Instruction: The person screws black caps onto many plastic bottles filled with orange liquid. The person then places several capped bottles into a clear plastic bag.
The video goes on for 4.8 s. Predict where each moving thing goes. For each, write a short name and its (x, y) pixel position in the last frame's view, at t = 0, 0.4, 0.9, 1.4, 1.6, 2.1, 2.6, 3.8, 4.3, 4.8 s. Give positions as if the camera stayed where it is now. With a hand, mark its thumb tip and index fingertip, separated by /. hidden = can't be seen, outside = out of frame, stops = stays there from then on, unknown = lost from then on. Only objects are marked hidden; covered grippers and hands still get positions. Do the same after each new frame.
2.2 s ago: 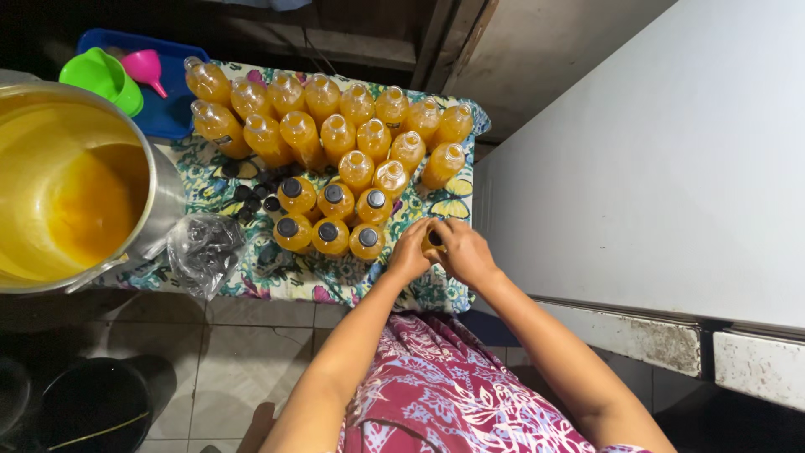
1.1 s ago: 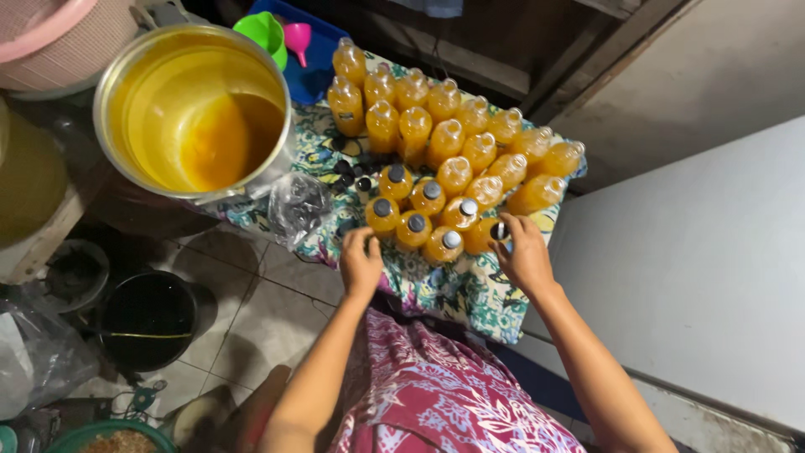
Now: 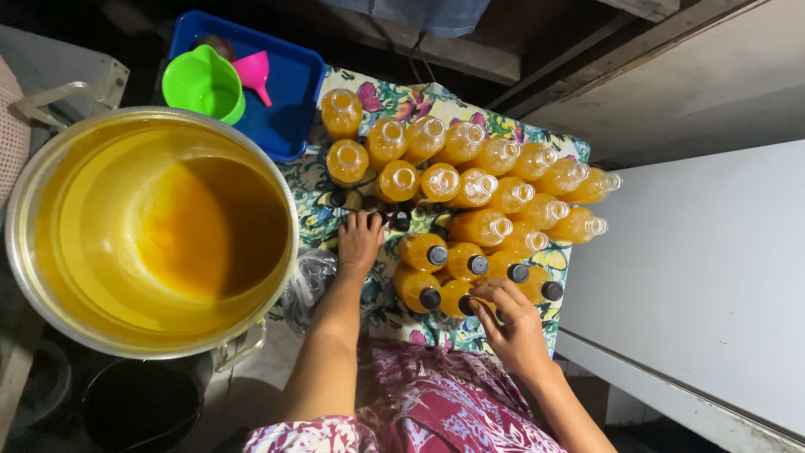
bottle of orange liquid: (479, 228) (479, 228) (479, 228) (479, 228) (479, 228) (480, 218) (475, 222) (476, 217) (480, 222) (601, 287)
handful of black caps: (375, 220) (368, 213) (399, 241) (432, 247) (457, 237) (466, 215) hidden hidden (449, 192) hidden
left hand: (388, 223)/(379, 208) (382, 201)/(372, 199) (379, 212)/(394, 222) (429, 212)/(438, 228) (483, 236)/(474, 237) (475, 219)/(477, 202) (458, 213)/(474, 193) (466, 212)/(477, 193) (468, 195)/(455, 189) (463, 255)/(465, 234)
right hand: (472, 305)/(474, 292) (468, 310)/(470, 305) (410, 296)/(423, 269) (498, 286)/(508, 267) (548, 266)/(561, 242) (523, 233)/(523, 213) (487, 226)/(485, 205) (477, 221)/(493, 203) (482, 227)/(491, 204) (627, 291)/(651, 273)

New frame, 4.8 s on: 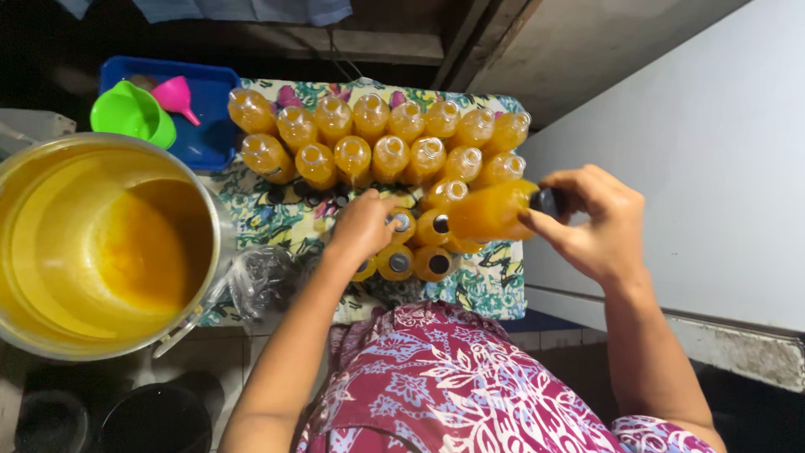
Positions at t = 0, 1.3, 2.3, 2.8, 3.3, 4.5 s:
bottle of orange liquid: (496, 211) (464, 267) stops
bottle of orange liquid: (400, 225) (388, 197) (363, 194) (358, 195) (367, 200) (373, 185)
left hand: (399, 225)/(397, 204) (379, 208)/(373, 192) (363, 222)/(351, 217) (355, 226)/(344, 220) (359, 224)/(351, 212) (359, 208)/(364, 184)
right hand: (522, 210)/(539, 186) (441, 239)/(447, 213) (366, 201)/(359, 179) (364, 201)/(348, 182) (371, 200)/(360, 181) (388, 188)/(376, 181)

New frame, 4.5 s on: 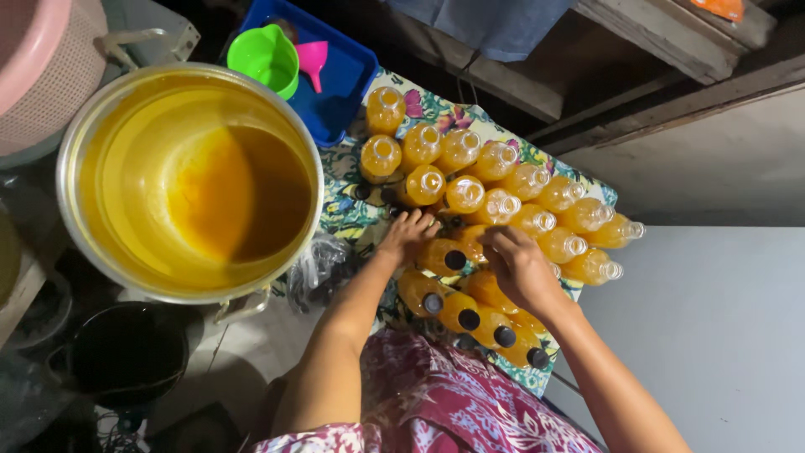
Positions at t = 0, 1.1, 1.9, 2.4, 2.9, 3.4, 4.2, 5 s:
bottle of orange liquid: (474, 242) (475, 244) (479, 246) (476, 243) (454, 238) stops
bottle of orange liquid: (489, 289) (489, 289) (489, 289) (489, 289) (489, 289) (489, 289) (488, 286) (472, 261)
bottle of orange liquid: (441, 257) (441, 257) (441, 257) (441, 257) (423, 258) stops
bottle of orange liquid: (458, 312) (458, 312) (458, 312) (458, 312) (458, 312) (458, 312) (455, 302) (447, 299)
left hand: (428, 237)/(443, 218) (388, 263)/(401, 237) (399, 232)/(387, 211) (427, 264)/(439, 232) (428, 266)/(426, 247) (429, 262)/(428, 239) (454, 323)/(468, 315) (455, 312)/(459, 300)
right hand: (489, 252)/(481, 241) (489, 267)/(486, 254) (518, 276)/(518, 259) (480, 259)/(483, 232) (452, 240)/(450, 218) (469, 252)/(470, 221) (494, 293)/(500, 270) (482, 342)/(488, 312)

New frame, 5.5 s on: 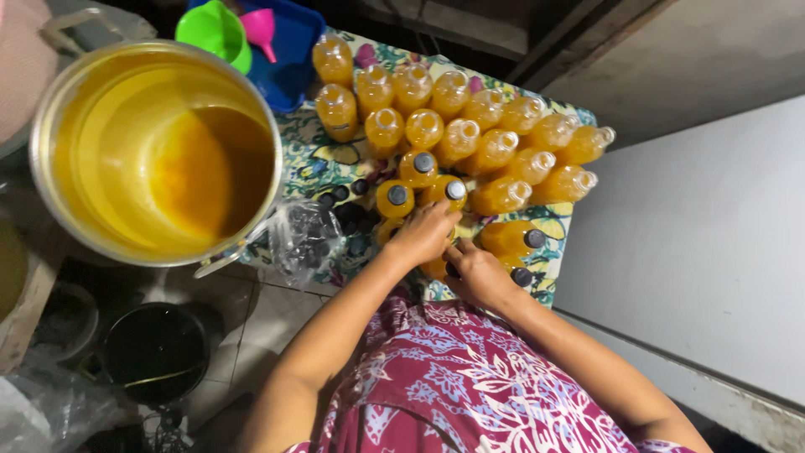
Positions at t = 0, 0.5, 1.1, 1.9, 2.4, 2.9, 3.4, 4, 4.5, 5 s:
bottle of orange liquid: (511, 239) (511, 239) (511, 239) (472, 213) stops
bottle of orange liquid: (513, 272) (513, 272) (495, 273) (493, 254) (492, 244) (466, 249) stops
bottle of orange liquid: (501, 195) (501, 195) (501, 195) (501, 195) (501, 195) (501, 195) (501, 195) (498, 197) (501, 194) (527, 233)
bottle of orange liquid: (439, 267) (422, 267) (435, 267) stops
handful of black caps: (347, 206) (349, 195) (355, 194) (364, 269) (405, 241) (444, 256) (488, 210) hidden hidden hidden
left hand: (447, 235)/(456, 217) (360, 219)/(360, 206) (355, 215)/(361, 204) (340, 270)/(358, 251) (393, 229)/(403, 219) (452, 252)/(449, 254) (501, 215)/(498, 216) (480, 197)/(476, 183) (484, 193)/(481, 183) (525, 253)/(523, 225)
right hand: (448, 280)/(448, 258) (431, 291)/(429, 262) (502, 291)/(508, 268) (476, 224)/(482, 190) (496, 252)/(503, 232) (463, 268)/(470, 231) (515, 225)/(526, 200) (508, 203)/(502, 186) (501, 202)/(511, 180) (536, 246)/(541, 225)

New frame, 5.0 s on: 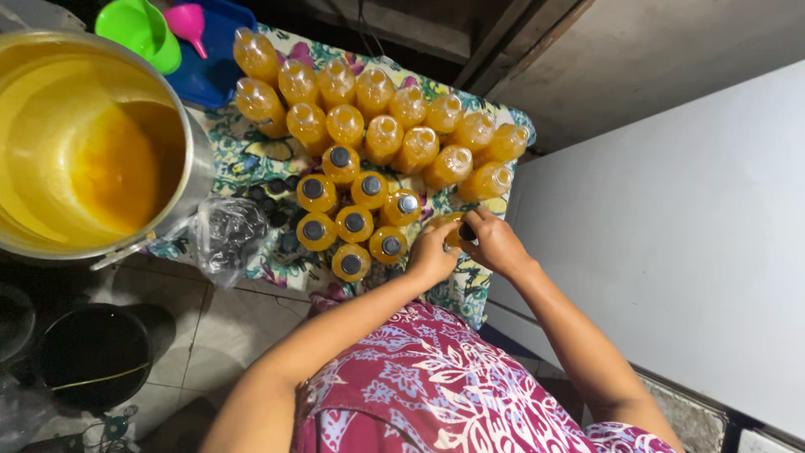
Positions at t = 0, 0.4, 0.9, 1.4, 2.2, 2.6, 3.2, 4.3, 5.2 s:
bottle of orange liquid: (453, 230) (460, 234) (461, 232) (455, 231) hidden hidden hidden (435, 223) (435, 223)
left hand: (458, 251)/(456, 224) (453, 252)/(454, 218) (456, 248)/(448, 217) (434, 241)/(441, 222) (423, 222)/(433, 209) (444, 222)/(448, 207) (462, 219)/(481, 202) (478, 211)/(485, 205) (482, 205)/(480, 201)
right hand: (463, 243)/(467, 223) (464, 250)/(468, 225) (463, 243)/(475, 220) (460, 241)/(467, 221) (433, 247)/(434, 211) (485, 200)/(490, 175) (499, 187)/(496, 167) (489, 186)/(510, 178) (494, 188)/(499, 171)

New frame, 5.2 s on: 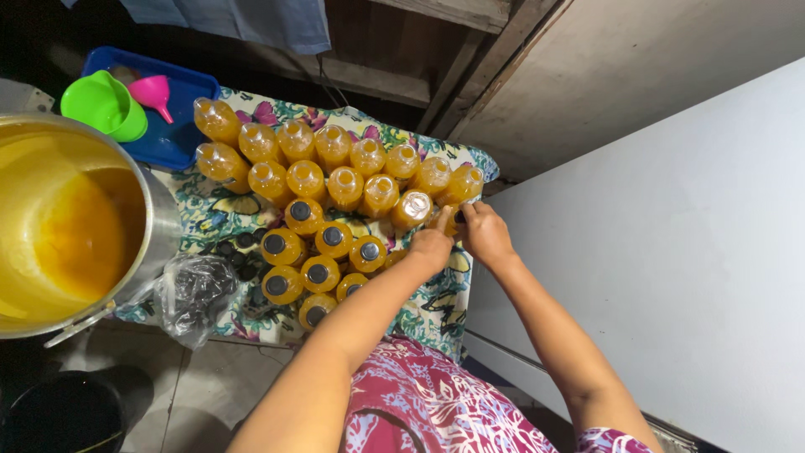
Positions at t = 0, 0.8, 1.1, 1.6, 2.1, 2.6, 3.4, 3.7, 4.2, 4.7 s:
bottle of orange liquid: (450, 220) (454, 289) (408, 306) (395, 299) (393, 305) stops
bottle of orange liquid: (410, 210) (410, 210) (410, 210) (410, 210) (410, 210) (414, 204) (413, 204) (414, 204) (413, 205) (438, 233)
handful of black caps: hidden (347, 251) (351, 257) (364, 266) (433, 259) (425, 197) hidden hidden (417, 200) (457, 228)
left hand: (452, 241)/(451, 237) (344, 240)/(355, 228) (355, 265)/(354, 248) (374, 281)/(367, 252) (415, 269)/(437, 241) (415, 249)/(417, 225) (410, 243)/(407, 221) (410, 245)/(412, 235) (414, 247)/(412, 230) (407, 267)/(415, 258)
right hand: (460, 226)/(462, 209) (462, 291)/(473, 277) (419, 317)/(427, 296) (406, 307)/(410, 282) (421, 260)/(427, 252) (424, 207)/(423, 188) (408, 202)/(425, 195) (410, 201)/(432, 195) (415, 209)/(421, 192) (450, 236)/(461, 220)

